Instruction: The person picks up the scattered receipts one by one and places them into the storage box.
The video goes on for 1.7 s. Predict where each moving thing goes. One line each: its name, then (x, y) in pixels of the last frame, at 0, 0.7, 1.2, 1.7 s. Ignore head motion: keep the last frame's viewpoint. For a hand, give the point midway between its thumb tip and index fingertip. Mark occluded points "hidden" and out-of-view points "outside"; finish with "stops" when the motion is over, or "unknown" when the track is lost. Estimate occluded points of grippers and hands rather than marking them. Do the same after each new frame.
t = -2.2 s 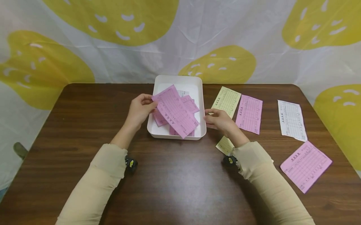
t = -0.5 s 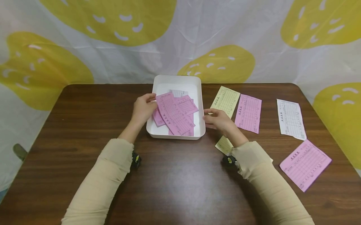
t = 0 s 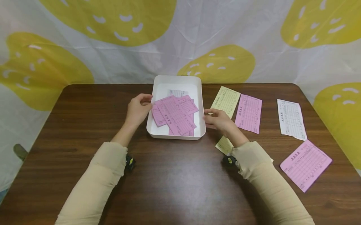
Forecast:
left hand: (155, 101) (153, 109) stops

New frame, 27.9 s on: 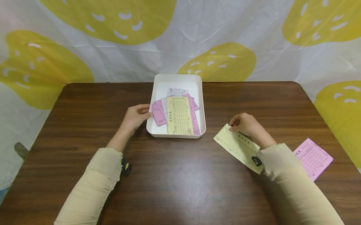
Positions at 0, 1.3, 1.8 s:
long yellow receipt: hidden (237, 140) (235, 122)

